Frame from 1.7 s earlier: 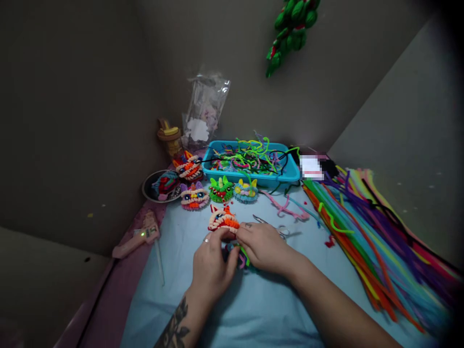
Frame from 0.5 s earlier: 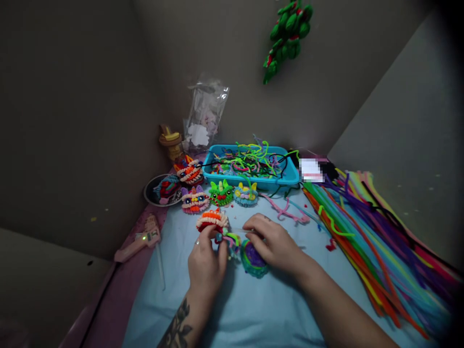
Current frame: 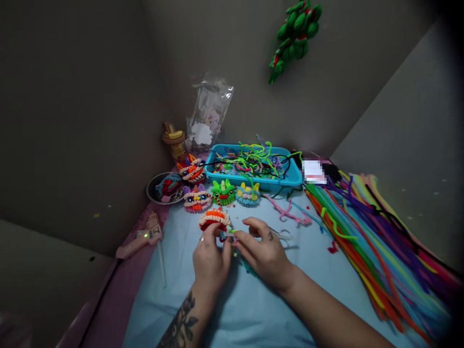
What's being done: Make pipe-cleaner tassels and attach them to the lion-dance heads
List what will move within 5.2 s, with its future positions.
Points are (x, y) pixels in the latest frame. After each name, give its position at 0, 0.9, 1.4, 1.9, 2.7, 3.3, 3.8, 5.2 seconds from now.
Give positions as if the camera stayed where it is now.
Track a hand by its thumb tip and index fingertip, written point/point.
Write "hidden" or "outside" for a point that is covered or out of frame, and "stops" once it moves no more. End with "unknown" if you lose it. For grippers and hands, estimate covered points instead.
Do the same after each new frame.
short translucent glue stick: (231, 235) (232, 236) (233, 238) (229, 241) (230, 242) (230, 243) (230, 243) (236, 257)
left hand: (225, 239)/(219, 225) (228, 241)/(222, 227) (229, 242)/(232, 237) (227, 241)/(226, 238) (228, 241)/(228, 234) (230, 241)/(228, 231) (226, 245)/(224, 225) (227, 243)/(225, 225)
right hand: (240, 240)/(235, 234) (241, 236)/(239, 239) (240, 239)/(235, 243) (237, 242)/(230, 242) (235, 243)/(234, 243) (237, 240)/(238, 245) (240, 243)/(235, 242) (239, 252)/(231, 248)

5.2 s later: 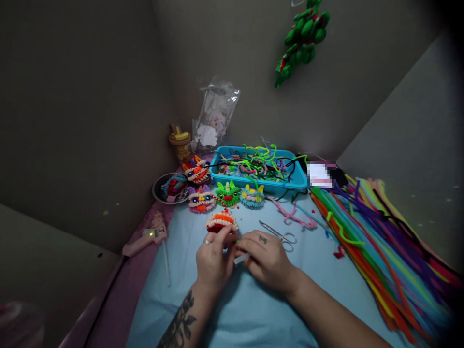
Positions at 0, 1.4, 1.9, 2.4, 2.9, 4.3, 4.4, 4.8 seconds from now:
short translucent glue stick: (241, 258) (233, 243) (233, 240) (233, 241) (235, 240) hidden hidden (243, 240)
right hand: (243, 254)/(235, 249) (244, 242)/(237, 243) (244, 242)/(238, 239) (241, 242)/(239, 243) (244, 241)/(239, 243) (247, 244)/(234, 239) (249, 243)/(236, 239) (255, 240)/(247, 242)

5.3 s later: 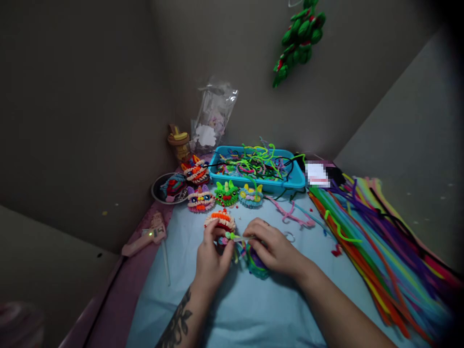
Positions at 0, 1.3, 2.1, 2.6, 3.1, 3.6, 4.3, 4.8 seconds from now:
short translucent glue stick: (239, 239) (230, 235) (227, 241) (230, 244) (230, 243) hidden hidden (231, 241)
left hand: (229, 241)/(217, 222) (230, 244)/(215, 219) (230, 239)/(212, 213) (229, 242)/(216, 216) (231, 243)/(219, 217) (231, 240)/(216, 216) (231, 242)/(217, 218) (231, 244)/(215, 220)
right hand: (253, 240)/(245, 240) (242, 244)/(238, 246) (239, 245)/(233, 246) (238, 244)/(236, 247) (241, 239)/(237, 242) (243, 242)/(234, 240) (239, 241)/(238, 244) (240, 240)/(236, 240)

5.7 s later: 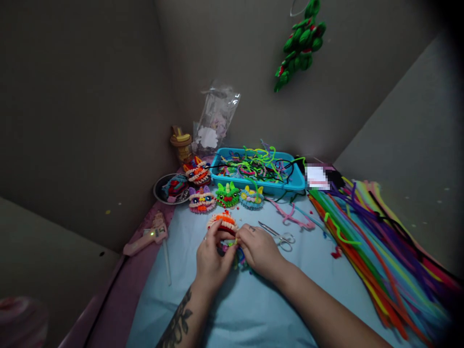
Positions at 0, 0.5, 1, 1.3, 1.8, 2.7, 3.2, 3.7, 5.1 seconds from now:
short translucent glue stick: (231, 242) hidden hidden hidden hidden hidden (238, 275) (231, 239) (223, 229)
left hand: (232, 244)/(220, 221) (233, 245)/(222, 222) (232, 245)/(220, 220) (233, 247)/(224, 220) (227, 252)/(221, 222) (223, 249)/(214, 236) (211, 250)/(211, 241) (209, 249)/(207, 237) (230, 246)/(219, 224)
right hand: (241, 239)/(236, 243) (240, 239)/(236, 244) (245, 241)/(235, 239) (250, 244)/(243, 245) (268, 229)/(260, 230) (244, 234)/(238, 234) (230, 271)/(222, 257) (248, 245)/(234, 238) (235, 237)/(229, 234)

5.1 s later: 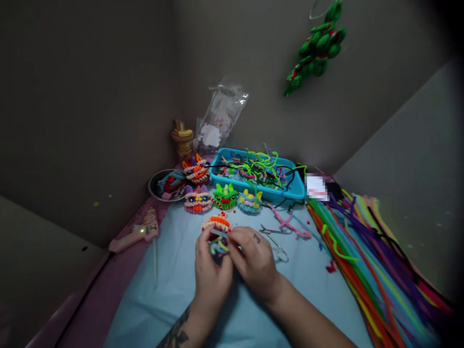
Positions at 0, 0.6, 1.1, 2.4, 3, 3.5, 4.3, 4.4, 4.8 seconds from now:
right hand: (231, 243)/(225, 239) (235, 246)/(229, 241) (238, 249)/(227, 248) (235, 245)/(231, 248) (235, 246)/(227, 241) (233, 244)/(228, 242) (233, 240)/(229, 242) (233, 240)/(230, 242) (242, 240)/(226, 234)

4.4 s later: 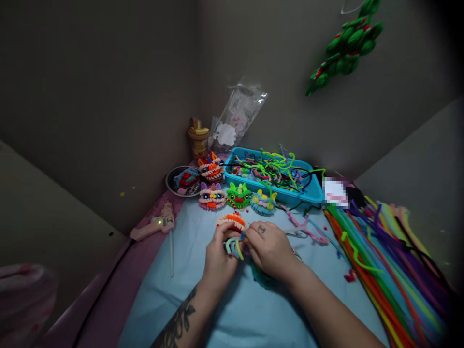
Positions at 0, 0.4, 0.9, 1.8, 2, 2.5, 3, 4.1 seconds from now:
left hand: (243, 243)/(234, 226) (241, 242)/(234, 226) (240, 239)/(234, 226) (241, 243)/(244, 235) (243, 244)/(247, 235) (239, 245)/(247, 241) (232, 242)/(234, 227) (242, 243)/(241, 242)
right hand: (248, 238)/(245, 239) (257, 238)/(242, 232) (271, 238)/(251, 227) (257, 243)/(246, 238) (257, 240)/(249, 240) (253, 243)/(244, 242) (258, 240)/(248, 240) (258, 246)/(246, 244)

